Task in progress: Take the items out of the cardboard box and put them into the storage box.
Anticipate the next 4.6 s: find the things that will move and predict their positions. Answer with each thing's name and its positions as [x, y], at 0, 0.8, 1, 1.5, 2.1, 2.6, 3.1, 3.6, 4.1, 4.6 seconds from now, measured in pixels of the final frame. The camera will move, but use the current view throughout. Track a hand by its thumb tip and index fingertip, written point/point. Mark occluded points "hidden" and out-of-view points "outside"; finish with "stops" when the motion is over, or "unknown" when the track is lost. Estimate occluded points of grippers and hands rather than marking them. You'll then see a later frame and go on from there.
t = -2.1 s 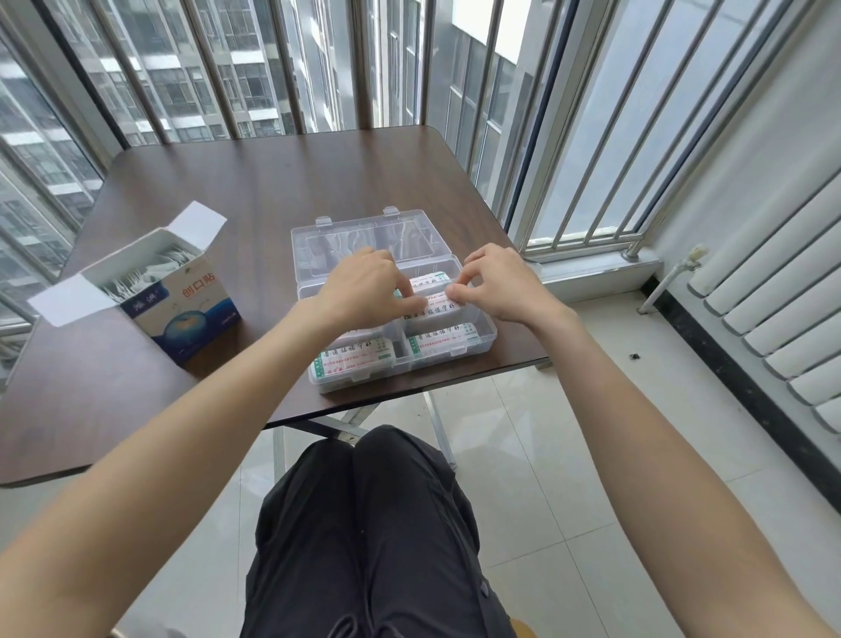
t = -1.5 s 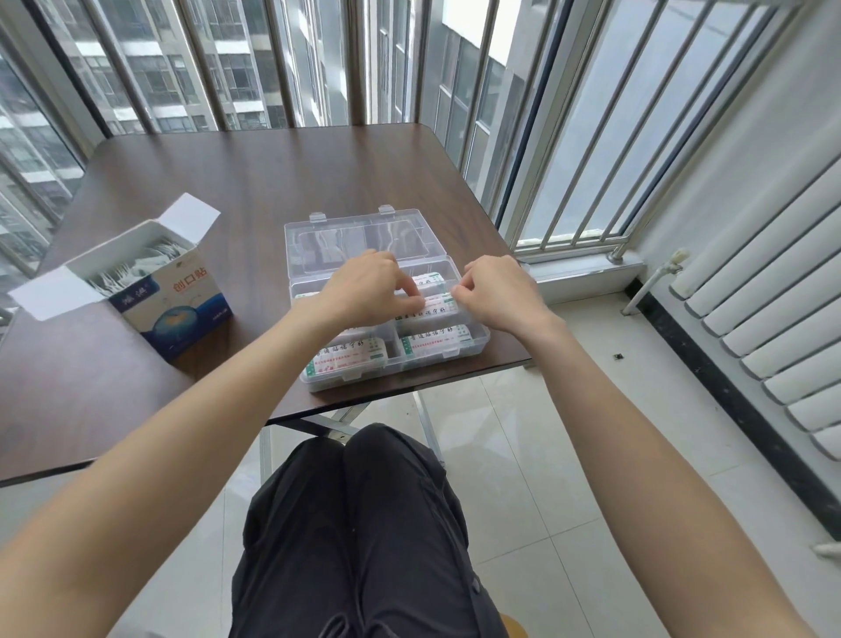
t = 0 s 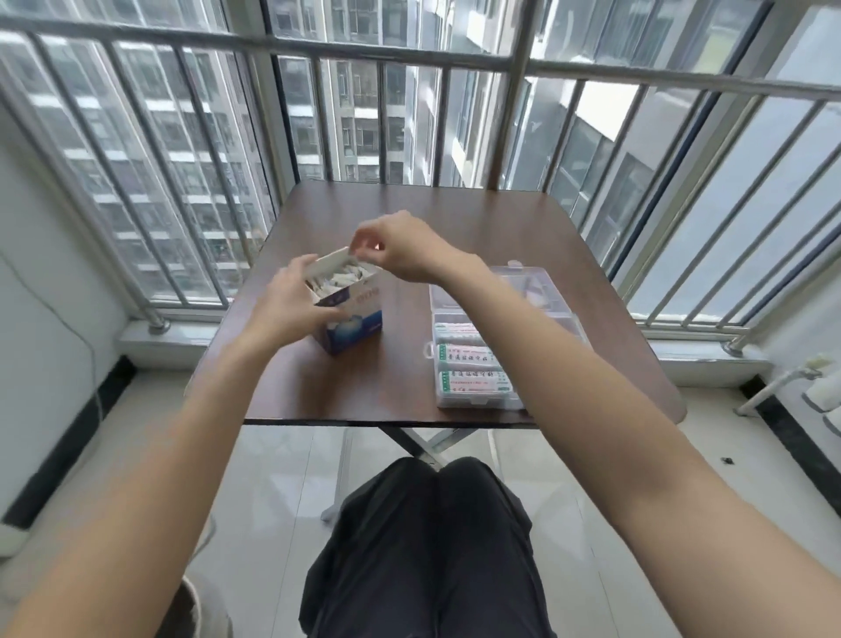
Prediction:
blue and white cardboard box: [347, 305] [353, 328] [355, 328] [351, 327] [344, 312] stops
bunch of wrapped bandages: hidden hidden [339, 288] [356, 272] [393, 243] [481, 267] [480, 299] [498, 304] [515, 304] [483, 302]
left hand: [347, 312]/[315, 257] [360, 329]/[329, 278] [361, 333]/[327, 278] [356, 333]/[326, 270] [367, 213]/[349, 171] [485, 271]/[483, 267] [482, 301]/[479, 300] [502, 299]/[501, 310] [522, 327]/[521, 313] [486, 303]/[484, 300]
right hand: [358, 250]/[353, 251] [340, 288]/[319, 275] [341, 279]/[334, 275] [346, 255]/[363, 248] [398, 219]/[403, 213] [503, 280]/[504, 258] [553, 309]/[552, 312] [541, 283]/[538, 289] [530, 297]/[531, 281] [579, 307]/[577, 297]

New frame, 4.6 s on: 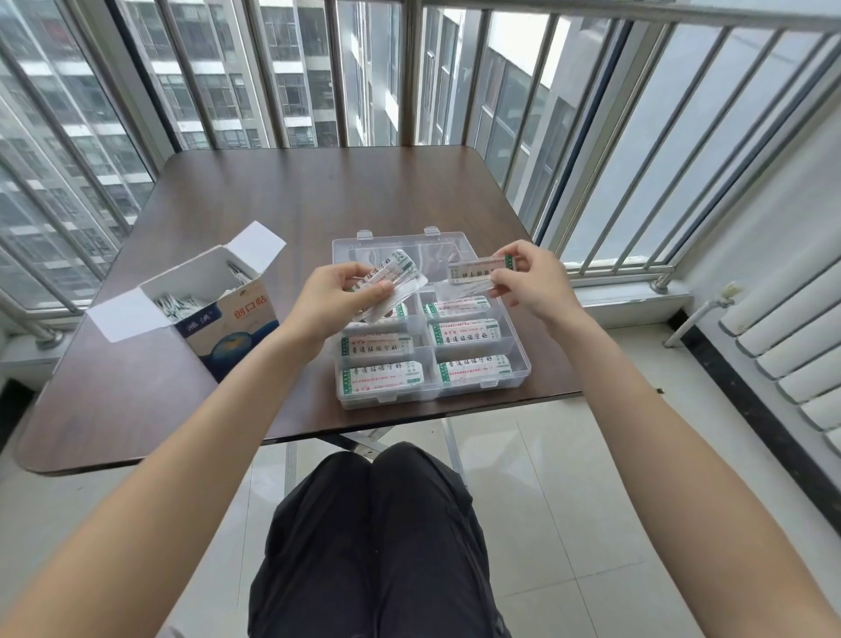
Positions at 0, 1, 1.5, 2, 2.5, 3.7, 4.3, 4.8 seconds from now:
bunch of wrapped bandages: [388, 283] [422, 277] [418, 276] [445, 260] [447, 278] [457, 308] stops
left hand: [391, 284]/[389, 280] [425, 269]/[434, 283] [420, 277]/[430, 294] [444, 265]/[448, 258] [430, 258]/[428, 262] [451, 302]/[436, 295] stops
right hand: [497, 276]/[492, 265] [438, 269]/[445, 259] [454, 276]/[448, 262] [479, 259]/[471, 265] [477, 298]/[466, 286] [458, 301]/[453, 295] [480, 279]/[485, 286] [470, 295]/[491, 302]

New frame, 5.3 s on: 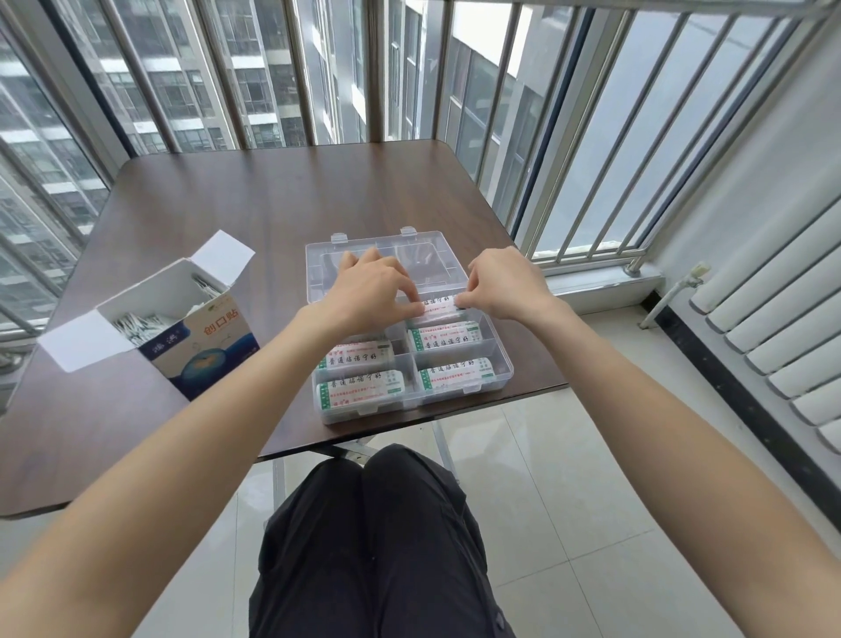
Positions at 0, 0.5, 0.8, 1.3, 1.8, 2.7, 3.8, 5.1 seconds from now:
blue and white cardboard box: [184, 332] [184, 332] [184, 332] [184, 332] [141, 325] [175, 364] [167, 346] [176, 338]
bunch of wrapped bandages: hidden hidden hidden hidden hidden [180, 298] [169, 240] [374, 330]
left hand: [431, 302]/[419, 298] [432, 302]/[425, 297] [424, 291]/[424, 286] [203, 325]/[127, 243] [188, 358]/[131, 289] [181, 362]/[129, 299] [166, 285]/[148, 274] [387, 331]/[397, 339]
right hand: [453, 295]/[475, 295] [449, 289]/[459, 293] [454, 275]/[460, 279] [221, 258]/[193, 249] [166, 350]/[170, 306] [194, 277]/[183, 276] [198, 210]/[188, 206] [374, 299]/[378, 285]

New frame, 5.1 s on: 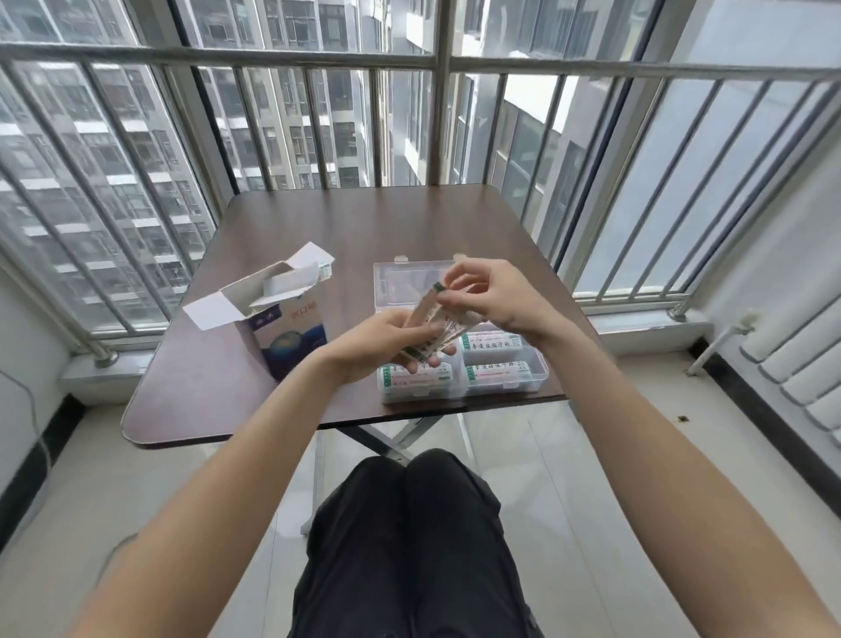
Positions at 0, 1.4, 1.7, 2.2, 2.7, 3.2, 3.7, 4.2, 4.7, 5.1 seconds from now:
bunch of wrapped bandages: [434, 324] [424, 328] [442, 325] [487, 355] [491, 376] stops
bunch of wrapped bandages: [294, 279] [294, 279] [294, 279] [294, 279] [294, 279] [294, 279] [294, 279] [294, 279] [294, 279] [282, 291]
left hand: [444, 324]/[451, 332] [425, 321]/[434, 326] [454, 330]/[448, 324] [499, 336]/[488, 345] [500, 363]/[484, 357] [499, 357]/[480, 356] [503, 360]/[480, 358] [501, 355]/[487, 351] [321, 298]/[295, 252] [290, 316]/[262, 267]
right hand: [436, 299]/[438, 289] [515, 351]/[509, 350] [506, 356]/[501, 361] [510, 341]/[510, 332] [511, 358]/[505, 359] [512, 360]/[511, 361] [522, 348]/[514, 351] [528, 346]/[523, 348] [370, 265]/[361, 256] [281, 319]/[278, 278]

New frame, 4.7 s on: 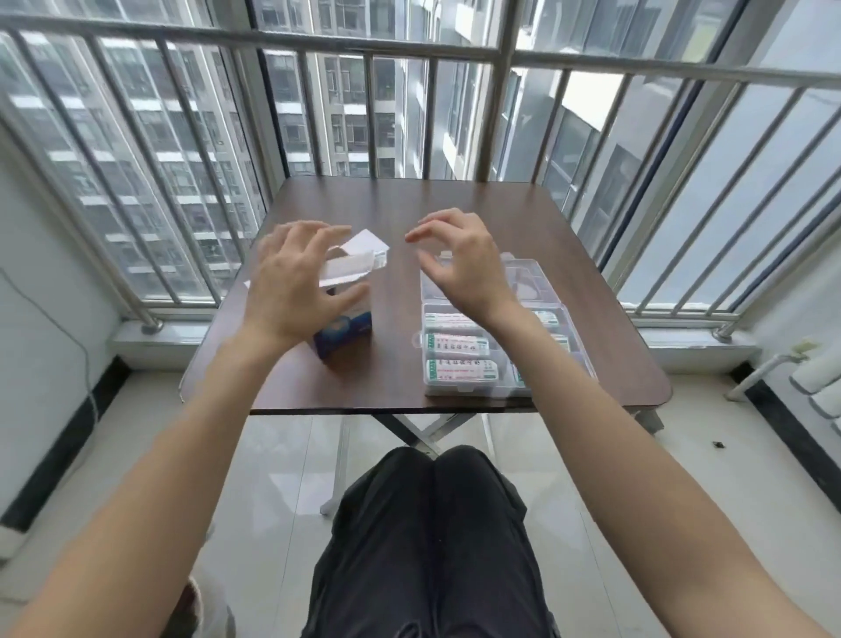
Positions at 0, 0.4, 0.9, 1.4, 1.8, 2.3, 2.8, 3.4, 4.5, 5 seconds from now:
blue and white cardboard box: [339, 310] [326, 307] [326, 307] stops
bunch of wrapped bandages: [350, 267] [329, 271] [325, 279] [346, 220] [415, 251] [499, 266] [455, 272] [465, 299] [447, 320] [450, 319]
left hand: [370, 280]/[346, 233] [335, 296]/[311, 246] [332, 300]/[306, 248] [328, 225]/[299, 167] [411, 253]/[414, 248] [492, 286]/[506, 272] [444, 276]/[462, 284] [448, 295]/[450, 293] [440, 299]/[436, 300] [384, 267]/[382, 255]
right hand: [420, 251]/[411, 242] [328, 299]/[326, 258] [347, 271]/[345, 272] [362, 240]/[355, 232] [431, 259]/[422, 256] [523, 268]/[518, 264] [552, 272]/[548, 273] [502, 276]/[500, 275] [458, 309]/[463, 310] [434, 244]/[426, 244]

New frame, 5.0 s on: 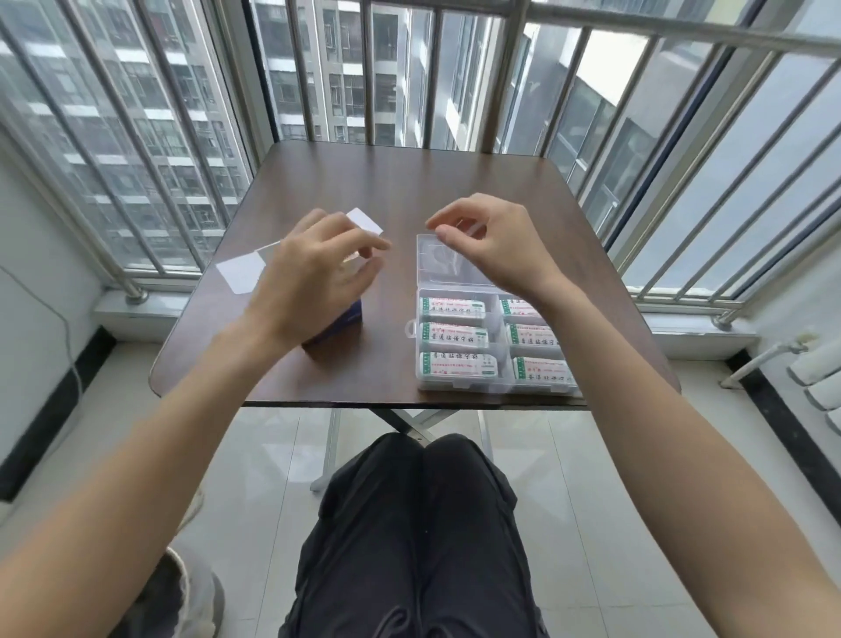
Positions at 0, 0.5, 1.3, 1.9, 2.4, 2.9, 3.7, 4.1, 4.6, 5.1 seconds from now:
blue and white cardboard box: [328, 300] [299, 274] [318, 306] [300, 290] stops
bunch of wrapped bandages: hidden hidden [308, 264] [378, 246] [448, 279] [413, 253] [459, 290] [456, 304] stops
left hand: [382, 255]/[380, 241] [323, 298]/[295, 231] [327, 313]/[288, 237] [371, 225]/[359, 168] [460, 297]/[455, 282] [405, 252]/[417, 276] [467, 297]/[464, 275] [444, 289]/[445, 281] [442, 292]/[442, 291] [373, 234]/[383, 225]
right hand: [439, 230]/[430, 229] [312, 275]/[314, 256] [329, 264]/[315, 250] [386, 249]/[381, 236] [473, 286]/[476, 249] [490, 267]/[490, 267] [490, 280]/[475, 281] [476, 294]/[473, 296] [466, 299]/[471, 300] [456, 238]/[443, 239]

